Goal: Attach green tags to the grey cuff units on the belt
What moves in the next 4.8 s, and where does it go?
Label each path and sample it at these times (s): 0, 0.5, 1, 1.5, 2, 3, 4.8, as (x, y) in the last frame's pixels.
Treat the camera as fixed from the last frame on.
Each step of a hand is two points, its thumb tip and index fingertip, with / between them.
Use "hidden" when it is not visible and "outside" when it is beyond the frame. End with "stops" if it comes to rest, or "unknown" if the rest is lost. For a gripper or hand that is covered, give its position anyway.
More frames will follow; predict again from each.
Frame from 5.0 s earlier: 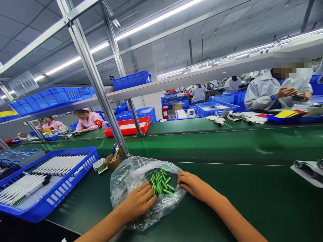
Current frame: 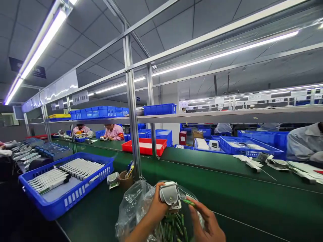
grey and white wrist cuff unit: (171, 195) (174, 205) (177, 209) (171, 203) (166, 202) (176, 206) outside
left hand: (176, 208)/(166, 190) (171, 209)/(165, 190) (171, 209)/(168, 193) (174, 208)/(165, 192) (173, 206)/(162, 191) (174, 216)/(168, 192) (173, 217)/(177, 199)

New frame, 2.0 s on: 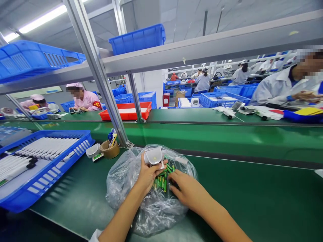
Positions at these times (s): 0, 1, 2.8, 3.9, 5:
grey and white wrist cuff unit: (154, 157) (164, 160) (209, 193) stops
grey and white wrist cuff unit: hidden hidden (175, 164) (151, 158) (156, 160)
left hand: (164, 164)/(151, 152) (167, 173)/(157, 152) (166, 177)/(167, 157) (150, 157)/(148, 150) (157, 162)/(153, 155)
right hand: (173, 183)/(168, 180) (171, 168)/(172, 168) unknown

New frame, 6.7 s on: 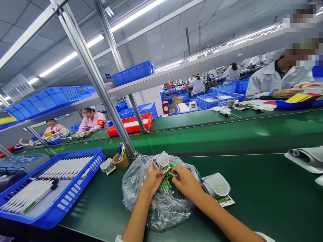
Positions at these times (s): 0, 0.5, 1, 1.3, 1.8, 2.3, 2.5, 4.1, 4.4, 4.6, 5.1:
grey and white wrist cuff unit: (162, 162) (165, 164) (167, 163) (166, 162) (163, 162) (172, 156) (202, 157) stops
grey and white wrist cuff unit: hidden hidden hidden hidden hidden hidden hidden hidden (213, 168) (164, 170) (161, 164)
left hand: (164, 173)/(159, 158) (169, 173)/(162, 161) (170, 172)/(168, 162) (169, 170)/(167, 160) (169, 169)/(162, 159) (169, 164)/(166, 159) (168, 162)/(164, 159) (174, 177)/(176, 177) (181, 202)/(185, 180) (171, 183)/(171, 170) (165, 168)/(163, 163)
right hand: (175, 177)/(171, 174) (173, 168)/(173, 167) (172, 173)/(172, 172) (171, 172)/(170, 171) (175, 167)/(173, 162) (174, 159)/(177, 154) (193, 151)/(191, 151) unknown

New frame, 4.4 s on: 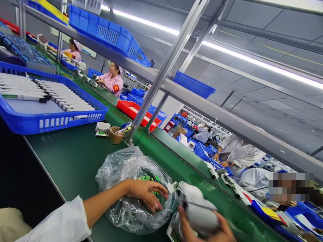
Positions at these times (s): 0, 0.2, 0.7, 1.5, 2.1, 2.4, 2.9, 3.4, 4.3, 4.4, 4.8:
grey and white wrist cuff unit: (198, 210) (152, 174) (152, 167) (157, 173) (153, 171) (152, 170) (154, 170) (160, 175) (162, 175) (160, 174) (158, 171)
small green battery: hidden hidden hidden hidden hidden (163, 178) (162, 183) (160, 186) hidden hidden hidden
left hand: (154, 214)/(166, 198) (155, 190)/(158, 179) (155, 174)/(153, 168) (154, 180)/(156, 169) (155, 183)/(152, 170) (159, 181)/(157, 174) (153, 181)/(153, 166) (161, 187)/(157, 172) (161, 183)/(159, 173) (158, 181)/(156, 170) (158, 177)/(155, 164)
right hand: (178, 210)/(204, 202) (152, 187)/(162, 177) (158, 193)/(155, 187) (162, 182)/(159, 181) (158, 187)/(151, 181) (168, 187)/(162, 182) (163, 185)/(160, 181) (159, 186)/(159, 185) (161, 186)/(158, 183) (161, 187)/(158, 184) (165, 183)/(163, 180)

